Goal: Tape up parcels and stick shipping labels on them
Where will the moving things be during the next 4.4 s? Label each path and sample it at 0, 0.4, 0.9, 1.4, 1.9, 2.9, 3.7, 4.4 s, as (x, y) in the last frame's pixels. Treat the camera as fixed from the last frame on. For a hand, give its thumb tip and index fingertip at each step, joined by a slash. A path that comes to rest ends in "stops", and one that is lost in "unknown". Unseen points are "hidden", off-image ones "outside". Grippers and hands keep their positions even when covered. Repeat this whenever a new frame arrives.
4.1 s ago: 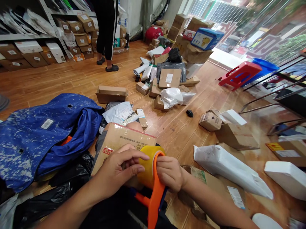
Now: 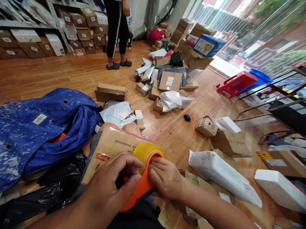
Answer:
orange and blue tape dispenser with tape roll: (143, 175) (144, 171) (138, 171) (138, 177) (134, 175) (134, 169) (136, 168) (155, 190)
left hand: (139, 174)/(142, 169) (138, 181)/(145, 178) (138, 162)/(129, 136) (137, 151)/(134, 127) (126, 146)/(128, 122) (121, 177)/(133, 158) (106, 194)/(113, 186) (88, 163)/(86, 150)
right hand: (151, 178)/(147, 181) (150, 178)/(146, 180) (141, 191)/(142, 175) (140, 195)/(143, 178) (143, 173)/(139, 174) (137, 181)/(138, 172) (141, 189)/(141, 167) (156, 200)/(144, 196)

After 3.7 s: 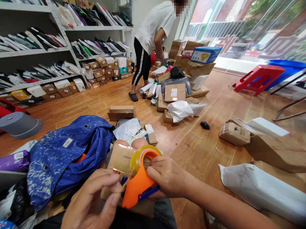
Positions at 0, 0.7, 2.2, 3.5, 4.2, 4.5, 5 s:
orange and blue tape dispenser with tape roll: (142, 177) (155, 192) (142, 180) (172, 202) (210, 201) (202, 191) (170, 177)
small cardboard box with red print: (123, 167) (123, 167) (137, 182) hidden (142, 177) (138, 178) (135, 172)
left hand: (114, 189)/(116, 179) (103, 170)/(101, 162) (114, 163)/(113, 158) unknown
right hand: (145, 194)/(148, 178) (152, 196)/(150, 203) (133, 180)/(143, 174) (171, 214)/(178, 208) (215, 208)/(218, 209) (209, 201)/(210, 197) (168, 182)/(172, 181)

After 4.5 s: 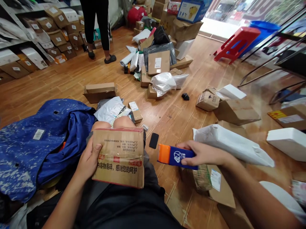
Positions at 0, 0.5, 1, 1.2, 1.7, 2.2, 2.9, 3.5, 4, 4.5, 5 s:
orange and blue tape dispenser with tape roll: (177, 156) (148, 151) (108, 160) (122, 158) (106, 144) (90, 144) (159, 123) (134, 117) (130, 102) (123, 103) (132, 101)
small cardboard box with red print: (119, 157) (115, 152) (86, 156) (84, 156) (81, 148) (68, 147) (98, 130) (98, 124) (108, 120) (99, 118) (99, 117)
left hand: (100, 143)/(100, 132) (89, 133)/(92, 130) (73, 149)/(73, 132) (65, 150)/(74, 136) (46, 144)/(64, 137) (64, 143)/(51, 126) (76, 125)/(89, 127) (75, 117)/(88, 120) (92, 117)/(100, 113) (92, 99)/(101, 101) (90, 99)/(101, 105)
right hand: (181, 164)/(183, 159) (144, 158)/(150, 154) (100, 174)/(116, 165) (115, 170)/(132, 164) (100, 148)/(115, 148) (82, 149)/(94, 150) (155, 126)/(155, 128) (133, 120)/(136, 123) (122, 99)/(130, 106) (115, 102)/(126, 111) (128, 97)/(136, 111)

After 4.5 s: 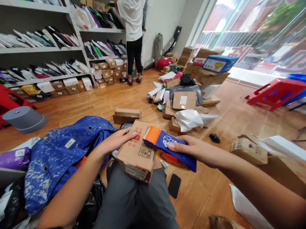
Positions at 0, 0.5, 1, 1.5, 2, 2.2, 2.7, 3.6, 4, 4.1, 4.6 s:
orange and blue tape dispenser with tape roll: (168, 145) (182, 149) (190, 173) (160, 160) (188, 176) (180, 173) (169, 169) (150, 163) (154, 158) (153, 147) (146, 136)
small cardboard box with red print: (138, 150) (139, 149) (140, 150) (137, 148) (123, 151) (120, 150) (115, 152) (107, 155) (104, 156) (102, 157) (114, 153)
left hand: (139, 132)/(140, 132) (137, 133)/(140, 137) (135, 132)/(136, 135) (134, 139)/(131, 123) (112, 142)/(115, 142) (108, 142)/(112, 141) (102, 145)/(106, 143) (93, 150)/(97, 146) (90, 151)/(93, 143) (86, 152)/(90, 144) (94, 153)/(101, 146)
right hand: (166, 145)/(166, 151) (184, 147)/(182, 157) (190, 168)/(186, 177) (158, 157)/(155, 163) (186, 179)/(185, 182) (178, 175)/(181, 181) unknown

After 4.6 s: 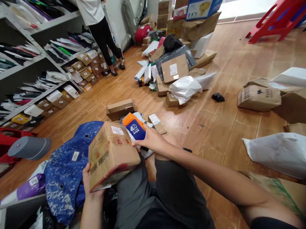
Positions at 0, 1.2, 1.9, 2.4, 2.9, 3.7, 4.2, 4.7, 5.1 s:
orange and blue tape dispenser with tape roll: (135, 129) (161, 125) (171, 133) (170, 130) (160, 137) (162, 157) (174, 148) (174, 143) (172, 138)
small cardboard box with red print: (112, 156) (136, 155) (135, 161) (136, 161) (135, 186) (124, 185) (125, 173) (120, 167) (121, 142)
left hand: (90, 165)/(96, 155) (114, 163)/(114, 154) (100, 210)/(91, 161) (99, 198)/(90, 161) (97, 201)/(96, 174) (91, 194)/(97, 163) (92, 174)/(98, 163) (91, 164)/(100, 156) (97, 156)/(104, 146)
right hand: (131, 143)/(137, 128) (156, 133)/(157, 128) (161, 152)/(166, 138) (161, 150)/(166, 137) (150, 159)/(156, 141) (148, 195)/(150, 147) (164, 176)/(163, 147) (166, 160)/(166, 144) (162, 152)/(165, 140)

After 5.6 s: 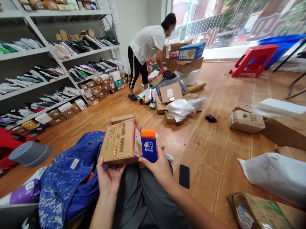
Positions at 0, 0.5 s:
orange and blue tape dispenser with tape roll: (149, 146) (159, 152)
small cardboard box with red print: (121, 141) (127, 155)
left hand: (105, 156)/(110, 151) (114, 180)/(116, 173)
right hand: (139, 157)/(149, 144) (149, 163)/(156, 154)

